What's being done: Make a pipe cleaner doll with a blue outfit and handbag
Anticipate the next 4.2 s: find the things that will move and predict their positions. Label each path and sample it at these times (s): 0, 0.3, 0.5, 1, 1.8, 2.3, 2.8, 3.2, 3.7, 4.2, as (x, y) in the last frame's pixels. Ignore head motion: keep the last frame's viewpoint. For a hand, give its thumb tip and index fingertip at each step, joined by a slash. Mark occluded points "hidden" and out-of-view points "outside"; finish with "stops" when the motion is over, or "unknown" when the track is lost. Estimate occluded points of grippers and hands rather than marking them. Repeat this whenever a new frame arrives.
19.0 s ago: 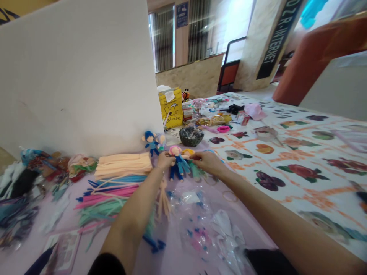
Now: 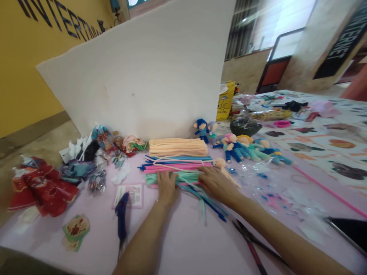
single pink pipe cleaner: (192, 182) (209, 174) (223, 160) (190, 161) (175, 168) hidden hidden hidden hidden hidden
blue and mint pipe cleaner bunch: hidden (212, 198) (212, 198) (212, 198) (212, 198) (191, 177) (211, 180) (231, 188) (231, 221) (240, 235)
left hand: (175, 185)/(178, 175) (176, 183)/(178, 177) (173, 184)/(178, 177) (173, 184)/(178, 176) (176, 186)/(179, 176) (186, 190)/(187, 180) (197, 184)/(202, 187) (200, 210)/(212, 210) (215, 197)/(227, 198) (191, 192)/(203, 192)
right hand: (198, 179)/(199, 179) (230, 165)/(227, 171) (246, 155)/(244, 161) (208, 158)/(211, 156) (182, 172)/(184, 169) (197, 180)/(205, 187) (219, 190)/(225, 205) (245, 199)/(238, 207) (264, 248)/(248, 246) unknown

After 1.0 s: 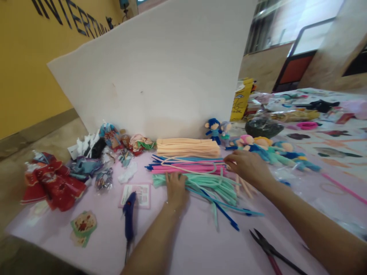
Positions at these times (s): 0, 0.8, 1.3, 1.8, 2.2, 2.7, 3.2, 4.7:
single pink pipe cleaner: (201, 163) (184, 170) hidden hidden hidden hidden hidden hidden
blue and mint pipe cleaner bunch: (227, 205) (227, 205) (203, 180) (230, 186) (254, 197) (254, 234) (264, 250) (224, 270)
left hand: (182, 187)/(188, 179) (185, 189)/(189, 179) (197, 194)/(199, 183) (212, 189)/(218, 193) (219, 220)/(232, 220) (236, 205)/(249, 208) (205, 198)/(220, 199) (199, 210)/(194, 212)
right hand: (221, 160)/(225, 159) (193, 175)/(195, 171) (210, 184)/(218, 192) (239, 198)/(245, 214) (273, 211)/(262, 218) (297, 270)/(273, 263) unknown

